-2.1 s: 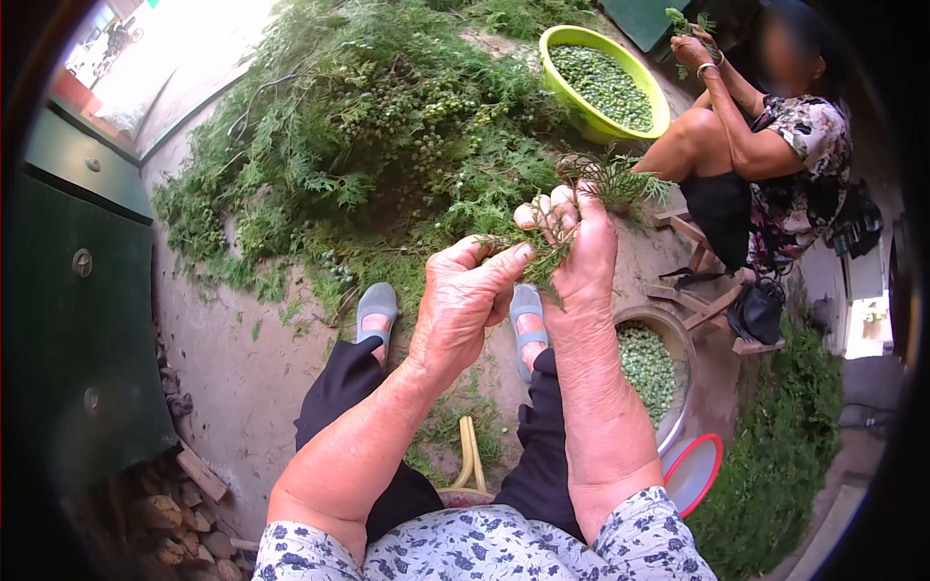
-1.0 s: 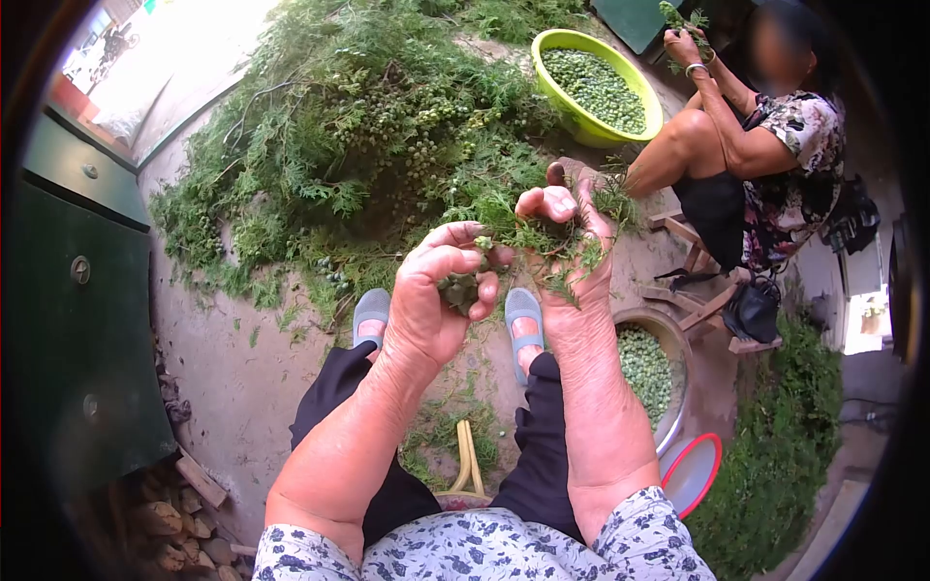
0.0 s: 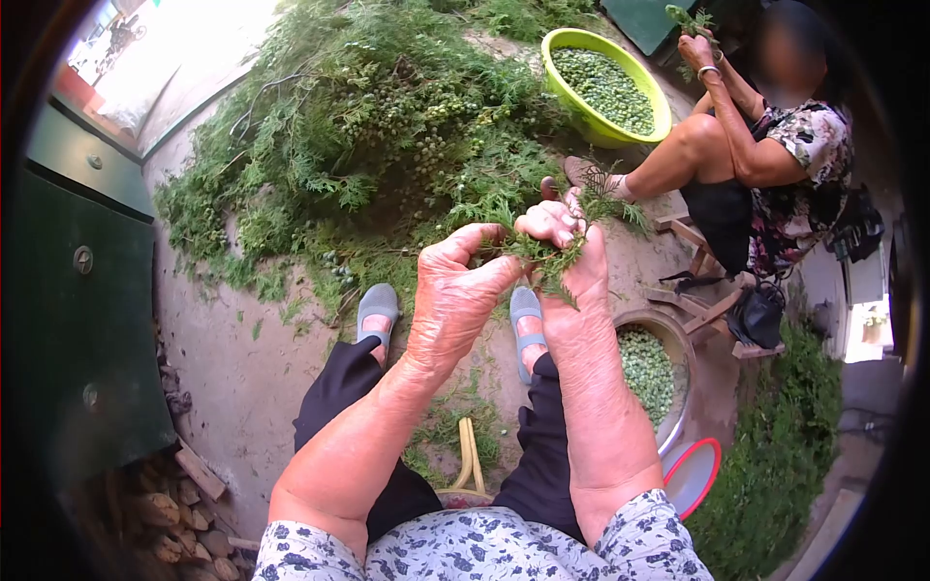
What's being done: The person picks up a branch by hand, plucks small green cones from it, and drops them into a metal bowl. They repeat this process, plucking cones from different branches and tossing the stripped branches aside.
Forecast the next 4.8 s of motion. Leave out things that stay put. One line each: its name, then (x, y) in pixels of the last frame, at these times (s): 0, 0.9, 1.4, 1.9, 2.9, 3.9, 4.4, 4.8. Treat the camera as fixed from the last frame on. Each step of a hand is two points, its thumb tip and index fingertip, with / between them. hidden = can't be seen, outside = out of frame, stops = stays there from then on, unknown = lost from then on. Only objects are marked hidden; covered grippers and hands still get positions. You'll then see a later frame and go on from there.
small cypress sprig: (559, 240) (542, 230) (498, 236) hidden hidden hidden hidden hidden
handful of green cones: (465, 278) (437, 255) (372, 251) (333, 247) (476, 285) (682, 416) hidden hidden
left hand: (526, 260)/(515, 239) (418, 196)/(454, 208) (353, 200)/(380, 198) (296, 210)/(322, 206) (413, 249)/(471, 194) (328, 325)/(371, 315) (338, 324)/(373, 319) (313, 318)/(346, 313)
right hand: (570, 195)/(562, 195) (565, 187)/(553, 185) (496, 251)/(495, 244) (508, 120)/(504, 98) (504, 240)/(465, 231) (699, 409)/(698, 401) (699, 427)/(697, 417) (731, 401)/(718, 399)

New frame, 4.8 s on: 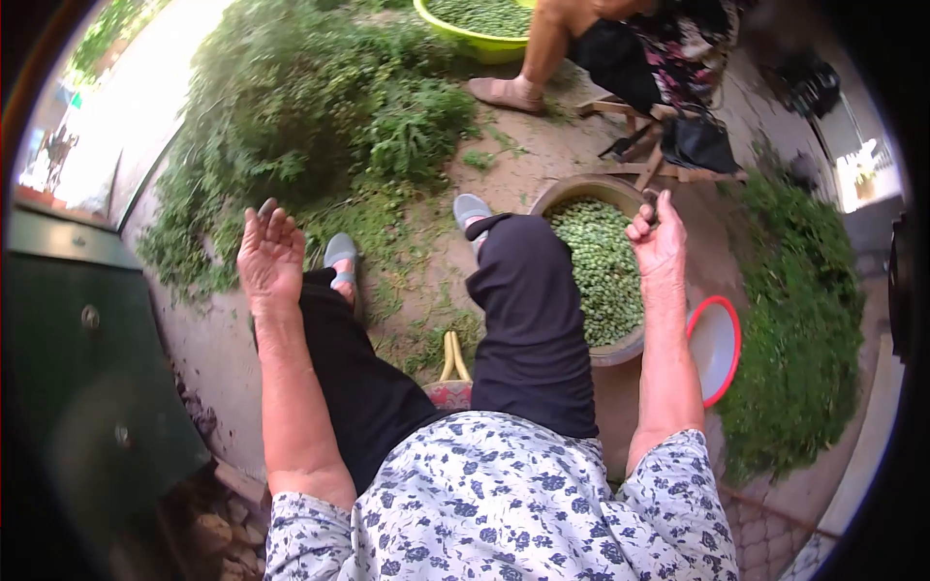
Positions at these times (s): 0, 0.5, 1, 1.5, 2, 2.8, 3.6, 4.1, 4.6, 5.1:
cypress branch with blue-green cones: hidden hidden hidden hidden hidden hidden (376, 108) (400, 92) (403, 96) (387, 79)
left hand: (247, 214)/(269, 205) (215, 242)/(235, 231) (201, 257)/(217, 243) (473, 279)/(445, 210) (322, 229)/(318, 225) (328, 221)/(330, 217) (342, 121)/(337, 112) (383, 95)/(377, 90) (321, 92)/(324, 84) (357, 95)/(355, 89)
right hand: (666, 191)/(651, 194) (407, 302)/(393, 293) (410, 345)/(393, 339) (447, 211)/(404, 206) (428, 209)/(424, 201) (465, 158)/(454, 150) (605, 227)/(608, 211) (356, 149)/(360, 119) (408, 88)/(404, 86) (361, 113)/(362, 98)

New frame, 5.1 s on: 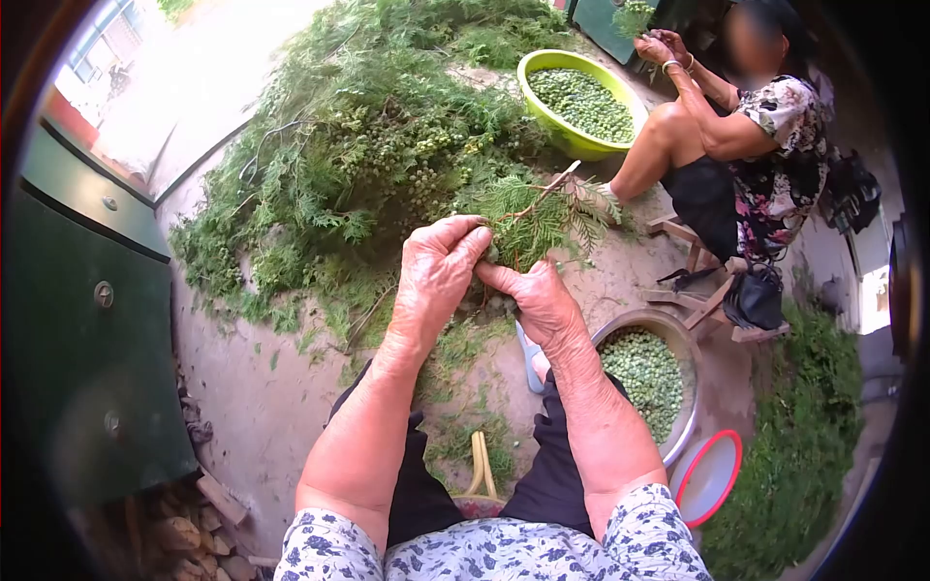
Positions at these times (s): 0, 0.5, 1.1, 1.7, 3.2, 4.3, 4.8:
cypress branch with blue-green cones: (523, 225) (527, 226) (542, 230) (554, 226) (583, 259) (558, 232) (577, 236)
handful of green cones: hidden hidden hidden (480, 218) (474, 243) hidden (490, 237)
left hand: (487, 236)/(482, 222) (483, 229)/(480, 234) (522, 256)/(500, 243) (473, 214)/(479, 203) (469, 218)/(474, 216) (525, 243)/(530, 247) (495, 214)/(499, 212)
right hand: (486, 260)/(487, 233) (515, 246)/(513, 222) (542, 218)/(551, 202) (565, 215)/(570, 198) (604, 226)/(595, 228) (573, 204)/(561, 205) (596, 203)/(578, 210)

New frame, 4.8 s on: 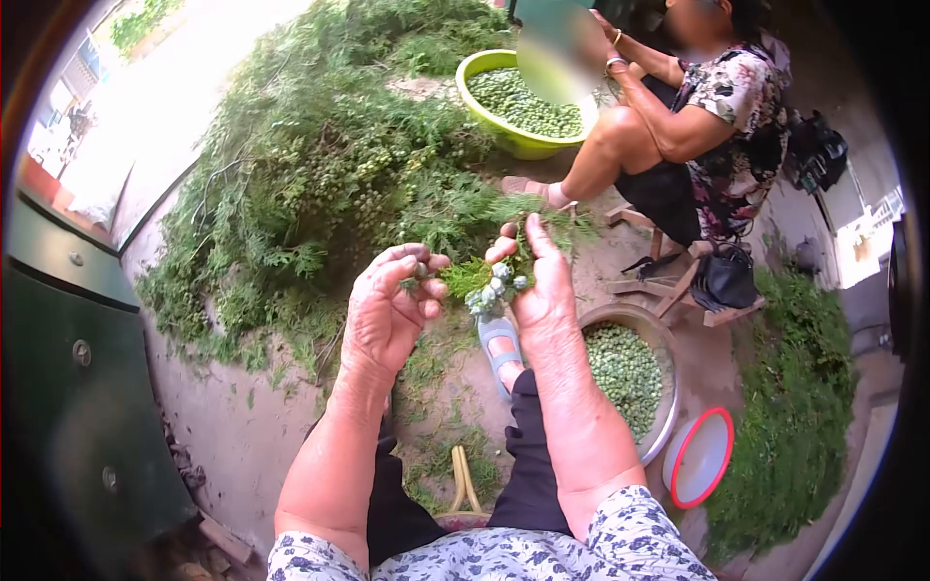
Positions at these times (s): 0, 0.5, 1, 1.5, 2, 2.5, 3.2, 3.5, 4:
cypress branch with blue-green cones: (516, 254) (503, 254) (506, 264) (524, 244) (488, 252) (494, 255) (506, 250) (499, 257) (499, 258)
handful of green cones: (416, 276) (395, 277) (375, 277) (355, 278) hidden hidden (407, 300) hidden hidden
left hand: (417, 252)/(423, 248) (462, 279)/(437, 266) (465, 274)/(453, 257) (353, 246)/(360, 246) (447, 260)/(432, 254) (447, 267)/(446, 272) (404, 254)/(421, 255) (484, 298)/(453, 266) (460, 287)/(456, 273)
right hand: (533, 217)/(514, 227) (520, 220)/(509, 226) (522, 225)/(506, 234) (567, 208)/(549, 215) (527, 213)/(505, 220) (527, 217)/(506, 225) (540, 212)/(526, 217) (523, 219)/(510, 226) (524, 223)/(506, 233)

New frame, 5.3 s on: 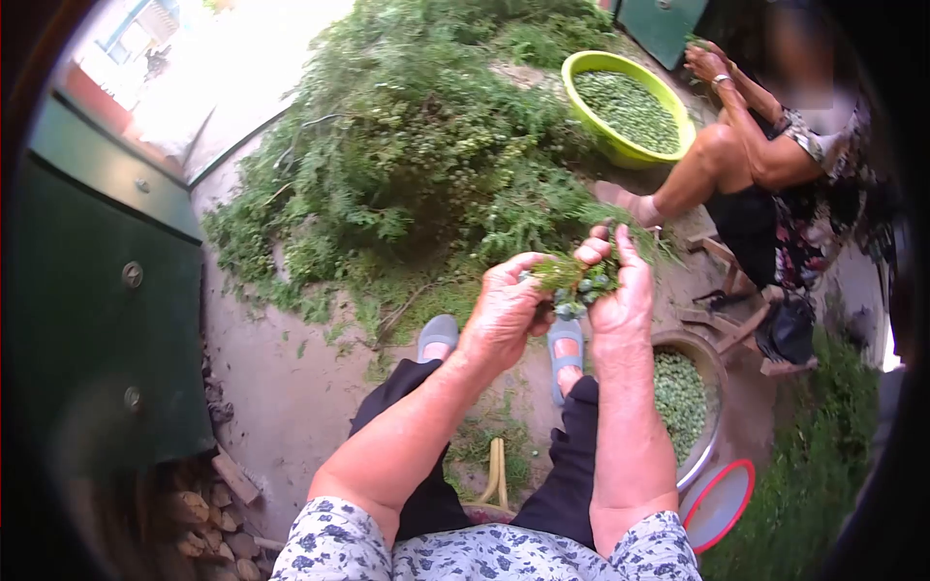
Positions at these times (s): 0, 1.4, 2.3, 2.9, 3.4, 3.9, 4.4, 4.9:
cypress branch with blue-green cones: (589, 269) (606, 268) (616, 264) (606, 260) (646, 254) (615, 262) (627, 261) (608, 264)
handful of green cones: hidden (544, 319) (557, 327) (556, 327) (545, 336) (566, 311) (573, 324) (582, 325)
left hand: (561, 269)/(563, 266) (563, 280)/(565, 285) (577, 295)/(575, 300) (583, 292)/(584, 287) (562, 323)/(574, 313) (599, 295)/(594, 295) (598, 302)/(595, 292) (604, 295)/(596, 293)
right hand: (626, 222)/(605, 230) (652, 226)/(633, 228) (663, 230)/(650, 231) (649, 229)/(627, 231) (686, 230)/(672, 226) (655, 230)/(635, 231) (660, 235)/(643, 236) (645, 237)/(625, 240)

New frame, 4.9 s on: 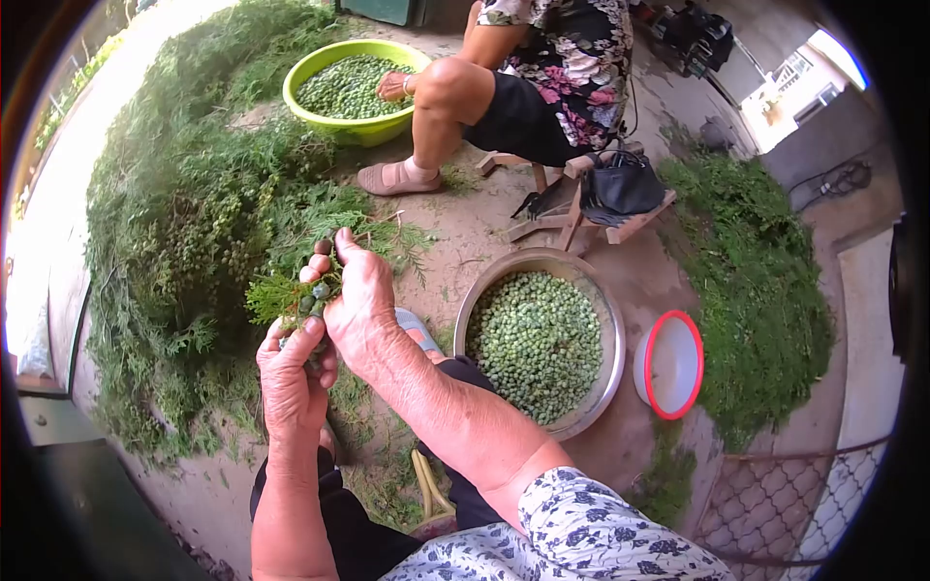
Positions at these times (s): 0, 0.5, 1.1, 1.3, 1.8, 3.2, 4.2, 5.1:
cypress branch with blue-green cones: (312, 283) (530, 218) (493, 431) (508, 558) (614, 411) (265, 279) (299, 269) (294, 278)
handful of green cones: (312, 360) (294, 340) (322, 411) hidden hidden hidden hidden hidden
left hand: (312, 321)/(311, 321) (278, 307)/(288, 303) (272, 384)/(306, 377) (407, 386)/(423, 368) (544, 399)/(585, 357) (240, 323)/(241, 309) (248, 332)/(248, 334) (256, 331)/(268, 327)
right hand: (348, 226)/(330, 243) (538, 190)/(528, 195) (517, 360)/(490, 382) outside/(448, 565) (648, 360)/(619, 368) (255, 296)/(265, 253) (279, 265)/(292, 241) (283, 271)/(285, 261)

